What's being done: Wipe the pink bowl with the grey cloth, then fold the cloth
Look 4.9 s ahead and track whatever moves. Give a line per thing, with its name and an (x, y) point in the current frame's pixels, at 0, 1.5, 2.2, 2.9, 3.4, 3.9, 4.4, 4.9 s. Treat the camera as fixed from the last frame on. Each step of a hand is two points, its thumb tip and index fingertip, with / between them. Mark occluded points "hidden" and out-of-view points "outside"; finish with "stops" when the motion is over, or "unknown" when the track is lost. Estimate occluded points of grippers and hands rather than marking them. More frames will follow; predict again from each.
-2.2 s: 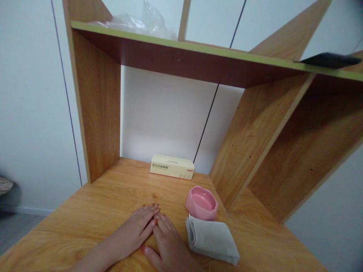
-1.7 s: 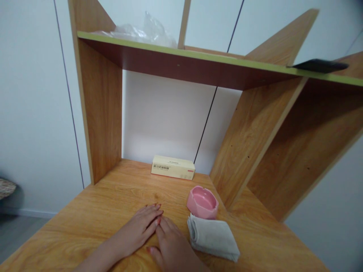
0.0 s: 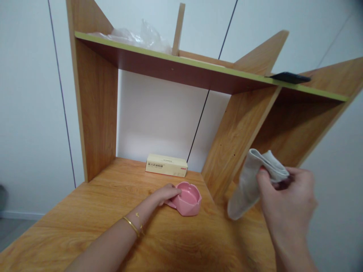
pink bowl: hidden (158, 204) (164, 197) (169, 206) (165, 200) (165, 206) (166, 208) (164, 201)
grey cloth: (253, 180) (191, 211) (192, 211) (193, 197) (186, 200) (184, 199) (184, 196) (181, 200)
right hand: (256, 170)/(267, 171) (168, 209)/(181, 190) (172, 204)/(186, 189) (183, 198)/(197, 181) (172, 202)/(183, 189) (177, 201)/(188, 184) (178, 201)/(189, 183) (180, 199)/(188, 185)

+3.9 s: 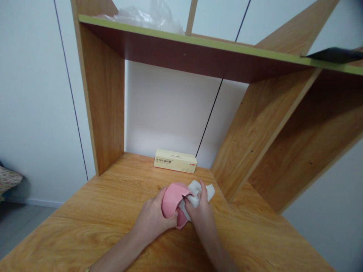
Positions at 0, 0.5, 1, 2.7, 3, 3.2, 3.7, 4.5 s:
pink bowl: (176, 203) (177, 205) (176, 199) hidden (138, 178) stops
grey cloth: (196, 196) (195, 193) (193, 197) (191, 198) (189, 199) (188, 199) (184, 204) (192, 207)
right hand: (187, 198)/(199, 181) (189, 198)/(200, 179) (191, 196)/(198, 182) (192, 194)/(200, 182) (190, 196)/(198, 183) (190, 197)/(196, 183) (188, 194)/(192, 181) (213, 187)/(198, 184)

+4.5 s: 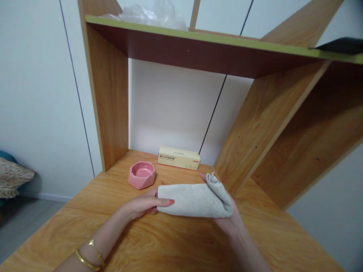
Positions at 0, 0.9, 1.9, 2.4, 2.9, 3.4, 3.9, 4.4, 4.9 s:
grey cloth: (196, 200) (197, 209) (181, 211) (178, 214) (142, 203) (133, 198) stops
left hand: (173, 203)/(176, 199) (161, 202)/(159, 200) (153, 182)/(154, 181) (166, 205)/(165, 214) (195, 270)/outside (188, 261)/(181, 263) (176, 233)/(175, 241) stops
right hand: (216, 182)/(202, 179) (227, 205)/(224, 195) (159, 206)/(158, 185) (188, 211)/(188, 198) (157, 204)/(161, 187) (178, 195)/(174, 187) (185, 208)/(187, 193) stops

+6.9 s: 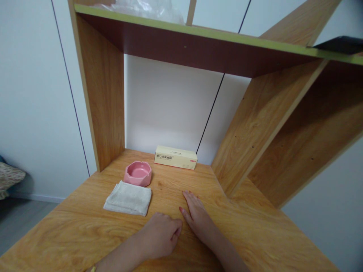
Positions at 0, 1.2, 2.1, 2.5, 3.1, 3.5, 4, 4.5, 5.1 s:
left hand: (173, 233)/(176, 239) (173, 232)/(176, 239) (174, 232)/(176, 239) (174, 231)/(176, 239) (174, 231)/(176, 239) (174, 231)/(176, 239) (174, 231)/(176, 239) (174, 232)/(176, 239) (162, 209)/(162, 219)
right hand: (182, 209)/(183, 195) (182, 208)/(183, 194) (183, 209)/(184, 194) (183, 209)/(184, 195) (183, 209)/(183, 195) (182, 209)/(183, 195) (182, 209)/(183, 195) (182, 208)/(182, 195) (151, 208)/(148, 204)

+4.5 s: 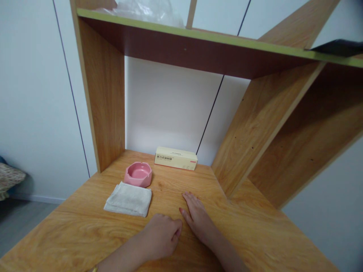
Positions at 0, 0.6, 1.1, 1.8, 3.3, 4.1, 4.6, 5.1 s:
pink bowl: (138, 175) (138, 175) (140, 176) (146, 180) (176, 199) (179, 200) (177, 200) (176, 198)
grey cloth: (129, 199) (129, 199) (193, 191) (193, 192) (188, 201) (188, 189) (186, 187) (187, 194)
left hand: (174, 233)/(176, 240) (163, 210)/(162, 220) (132, 168)/(130, 164) (140, 178)/(137, 174) (176, 215)/(181, 186) (179, 210)/(182, 189) (177, 211)/(183, 189) (175, 204)/(174, 179)
right hand: (182, 209)/(183, 196) (151, 209)/(149, 204) (207, 190)/(201, 186) (200, 186)/(198, 186) (186, 193)/(194, 179) (186, 191)/(195, 174) (185, 192)/(192, 173) (186, 196)/(194, 177)

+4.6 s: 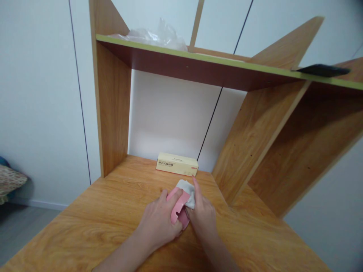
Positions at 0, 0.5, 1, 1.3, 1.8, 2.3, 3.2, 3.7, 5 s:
pink bowl: (179, 206) (177, 205) (176, 198) (178, 203) (179, 210) (179, 209) (176, 201) (178, 206) (179, 208)
grey cloth: (188, 193) (188, 200) (189, 208) (193, 199) (192, 198) (191, 196) (190, 204) (189, 200) (191, 198)
left hand: (179, 217)/(185, 196) (177, 211)/(176, 185) (176, 212)/(170, 183) (178, 215)/(173, 185) (174, 219)/(177, 189) (173, 219)/(177, 190) (174, 213)/(170, 186) (176, 219)/(174, 191) (180, 221)/(178, 194)
right hand: (186, 198)/(193, 180) (187, 202)/(195, 183) (188, 198)/(201, 183) (189, 198)/(203, 179) (189, 198)/(200, 179) (187, 198)/(197, 180) stops

